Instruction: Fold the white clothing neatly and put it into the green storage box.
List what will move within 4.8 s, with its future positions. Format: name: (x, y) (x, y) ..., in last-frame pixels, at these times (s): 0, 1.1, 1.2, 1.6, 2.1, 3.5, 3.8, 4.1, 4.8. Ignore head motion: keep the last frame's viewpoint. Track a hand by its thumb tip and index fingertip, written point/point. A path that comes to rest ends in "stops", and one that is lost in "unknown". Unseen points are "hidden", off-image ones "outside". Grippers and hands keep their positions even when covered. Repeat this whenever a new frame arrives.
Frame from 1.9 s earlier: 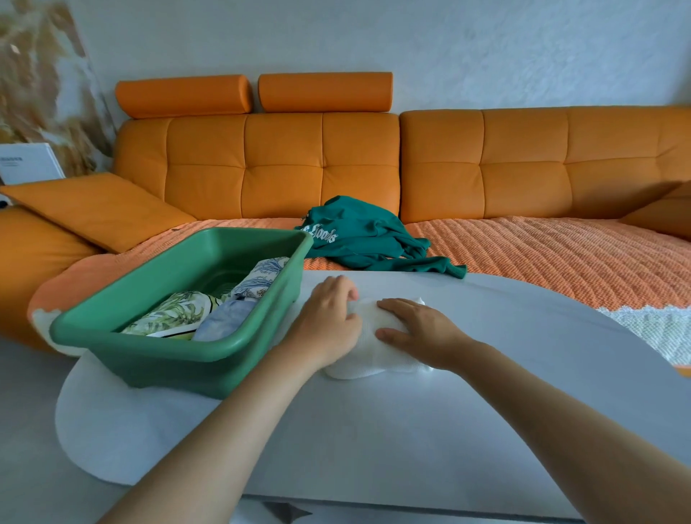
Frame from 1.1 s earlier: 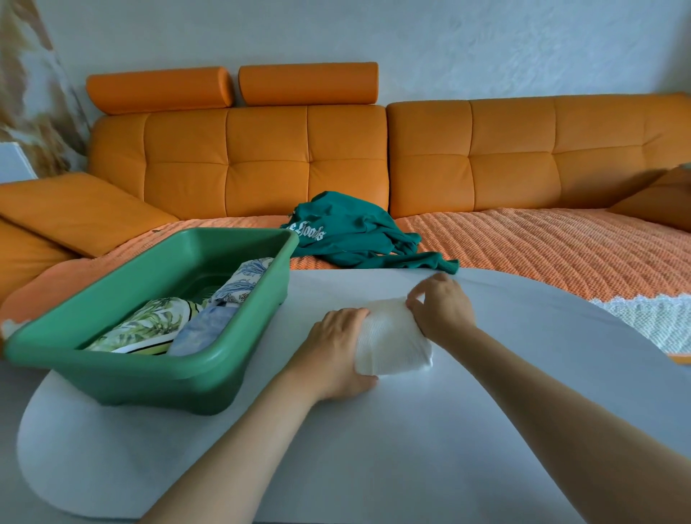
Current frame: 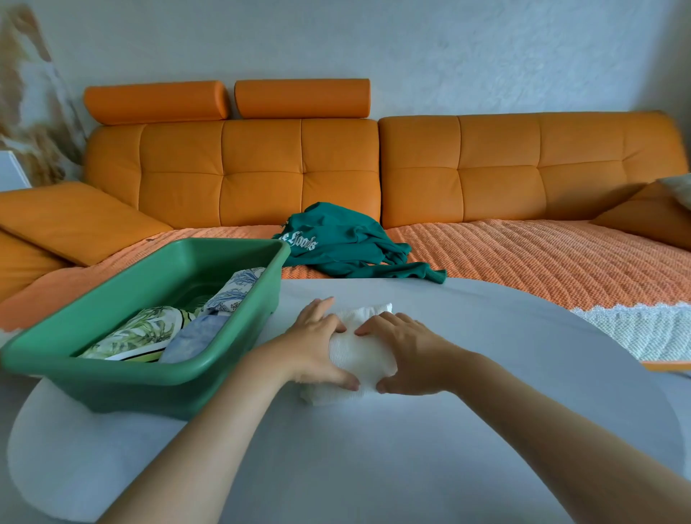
white clothing: (356, 357) (367, 397) (370, 407) (366, 398) (371, 385) (350, 345) (353, 353) (346, 364) (216, 213)
left hand: (363, 386)/(345, 331) (383, 389)/(359, 378) (382, 395)/(359, 388) (360, 380)/(345, 348) (368, 435)/(360, 393) (328, 311)/(328, 312) (330, 322)/(327, 323) (346, 345)/(328, 320) (226, 222)/(229, 193)
right hand: (375, 386)/(359, 327) (376, 411)/(387, 369) (375, 404)/(388, 383) (368, 365)/(362, 359) (399, 421)/(371, 358) (347, 302)/(362, 299) (348, 317)/(362, 309) (347, 332)/(348, 304) (218, 211)/(186, 174)

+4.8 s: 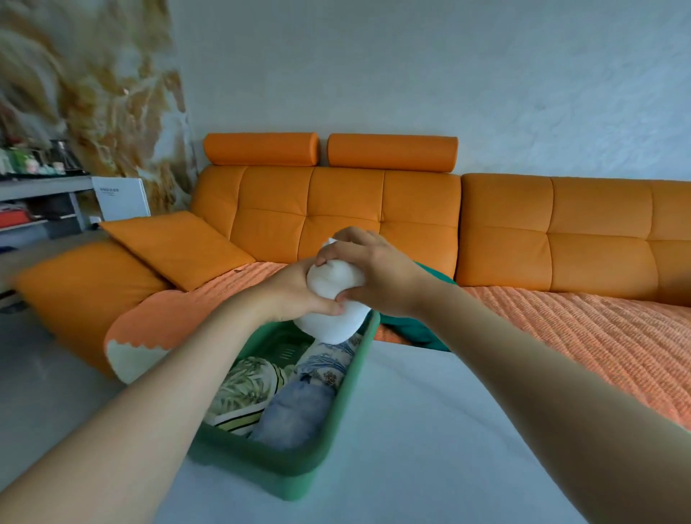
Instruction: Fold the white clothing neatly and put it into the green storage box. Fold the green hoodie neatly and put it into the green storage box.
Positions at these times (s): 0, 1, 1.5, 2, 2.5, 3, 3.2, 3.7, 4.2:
white clothing: (335, 296) (291, 342) (288, 351) (289, 355) (284, 348) (280, 337) stops
green hoodie with white lettering: (419, 324) (419, 324) (419, 324) (419, 324) (419, 324) (419, 324) (419, 324) (419, 324) (429, 297)
left hand: (347, 309)/(346, 274) (272, 326)/(269, 323) (276, 329)/(285, 312) (268, 338)/(275, 333) (271, 331)/(277, 310) (368, 275)/(376, 262) (414, 288)/(419, 275) (401, 327)/(407, 307) (405, 296)/(414, 291)
right hand: (340, 297)/(318, 262) (291, 316)/(292, 310) (303, 321)/(297, 321) (287, 324)/(292, 324) (281, 322)/(283, 309) (393, 278)/(382, 276) (443, 298)/(431, 292) (419, 346)/(419, 304) (451, 313)/(441, 301)

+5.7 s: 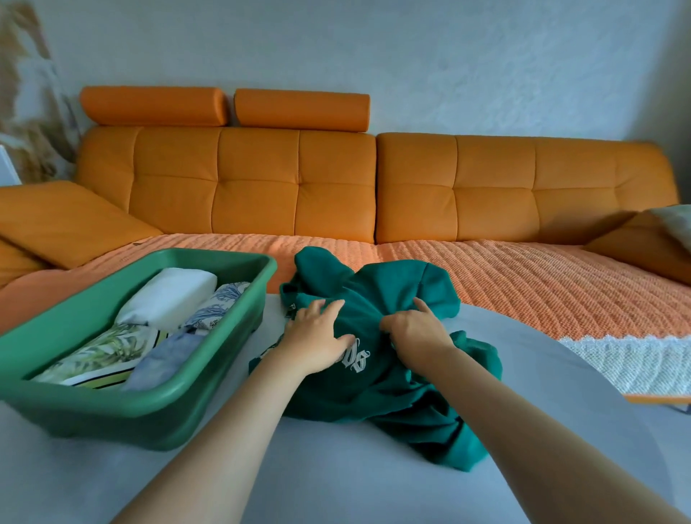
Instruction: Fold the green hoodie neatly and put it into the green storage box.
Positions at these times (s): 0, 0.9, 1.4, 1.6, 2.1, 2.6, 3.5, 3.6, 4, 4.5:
green hoodie with white lettering: (380, 357) (379, 402) (379, 407) (379, 408) (381, 411) (407, 407) (412, 412) (412, 412) (417, 409) (399, 401)
left hand: (353, 335)/(341, 301) (358, 328)/(360, 300) (317, 284)/(333, 282) (330, 301)/(355, 271) (331, 288)/(338, 284) (460, 295)/(459, 293) (426, 323)/(437, 303) (419, 324)/(416, 298) (421, 360)/(409, 330) (322, 333)/(317, 316)
right hand: (401, 333)/(382, 325) (409, 336)/(416, 333) (419, 338)/(421, 331) (410, 303)/(426, 321) (410, 310)/(435, 337) (498, 306)/(514, 314) (474, 331)/(451, 310) (502, 318)/(477, 310) (469, 327)/(456, 297) (386, 328)/(395, 337)

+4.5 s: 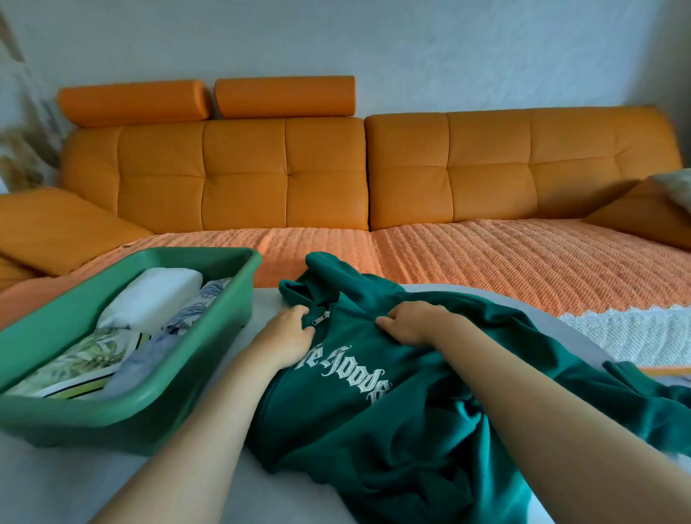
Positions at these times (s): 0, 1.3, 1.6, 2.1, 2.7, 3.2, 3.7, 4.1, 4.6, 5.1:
green hoodie with white lettering: (394, 389) (430, 399) (435, 409) (441, 417) (449, 403) (442, 392) (427, 406) (417, 397) (429, 376) (427, 380)
left hand: (311, 324)/(305, 308) (334, 330)/(337, 319) (335, 367)/(340, 346) (371, 378)/(387, 399) (374, 336)/(368, 326) (334, 260)/(345, 263) (361, 366)/(375, 361) (327, 318)/(338, 334) (378, 284)/(374, 295) (389, 325)/(374, 308)
right hand: (376, 315)/(387, 324) (346, 361)/(340, 315) (367, 386)/(351, 346) (373, 322)/(401, 333) (388, 298)/(392, 304) (393, 302)/(386, 265) (379, 294)/(373, 297) (374, 305)/(378, 302) (456, 255)/(459, 252) (373, 327)/(362, 309)

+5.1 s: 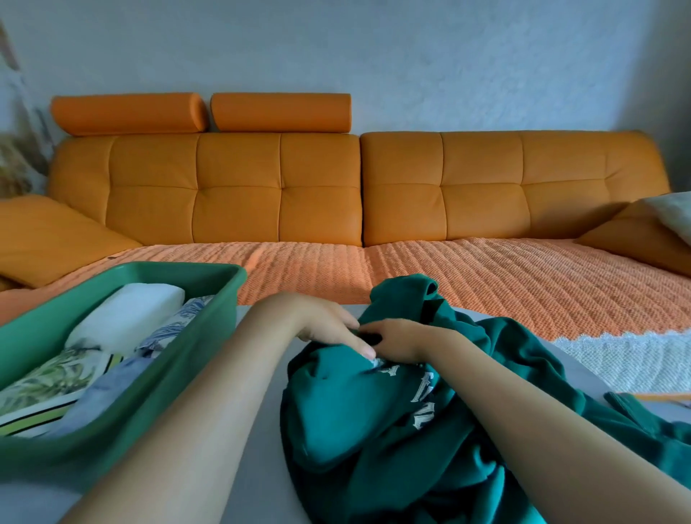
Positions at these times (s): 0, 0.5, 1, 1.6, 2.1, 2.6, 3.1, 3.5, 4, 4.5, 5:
green hoodie with white lettering: (416, 411) (438, 444) (465, 428) (455, 372) (426, 374) (441, 376) (423, 350) (429, 383) (404, 383) (384, 374) (387, 370)
left hand: (375, 352)/(362, 331) (338, 331)/(350, 328) (338, 503)/(366, 381) (327, 365)/(341, 353) (329, 291)/(313, 275) (372, 429)/(354, 362) (280, 305)/(331, 265) (309, 414)/(347, 351) (255, 365)/(296, 326) (204, 345)/(233, 332) (255, 392)/(296, 378)
right hand: (360, 351)/(350, 331) (373, 372)/(374, 369) (430, 504)/(365, 402) (370, 439)/(366, 354) (447, 368)/(401, 322) (426, 356)/(405, 340) (430, 341)/(419, 303) (389, 400)/(386, 395) (388, 416)/(408, 417) (381, 369)/(359, 358) (399, 402)/(364, 340)

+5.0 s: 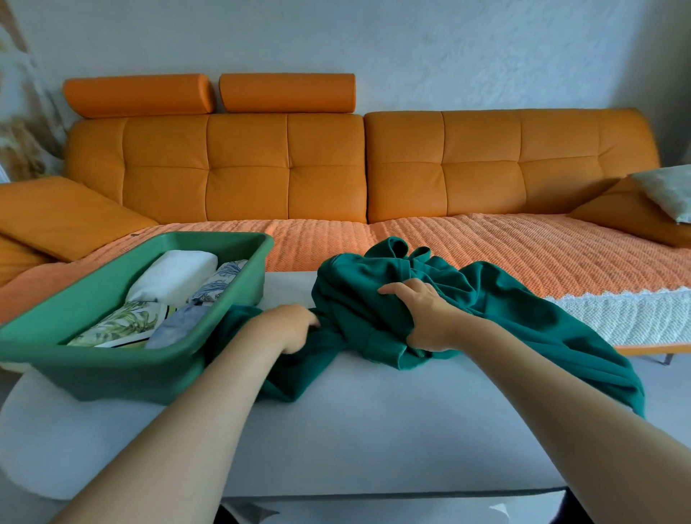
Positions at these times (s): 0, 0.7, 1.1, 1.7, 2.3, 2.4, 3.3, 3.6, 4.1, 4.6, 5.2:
green hoodie with white lettering: (399, 313) (414, 310) (407, 307) (404, 306) (409, 307) (413, 309) (416, 306) (410, 304) (421, 309) (417, 320) (420, 320)
left hand: (292, 331)/(323, 324) (393, 345)/(378, 327) (338, 280)/(355, 279) (365, 357)/(373, 327) (302, 297)/(319, 287) (329, 322)/(351, 297) (389, 287)/(405, 268) (422, 349)/(432, 352) (389, 290)/(403, 284) (352, 319)/(371, 318) (428, 361)/(444, 361)
right hand: (410, 337)/(380, 290) (422, 326)/(401, 287) (421, 301)/(416, 285) (400, 295)/(402, 304) (462, 298)/(440, 289) (464, 300)/(444, 296) (415, 330)/(434, 298) (448, 309)/(453, 304) (493, 275)/(477, 278) (499, 331)/(479, 270) (489, 361)/(469, 359)

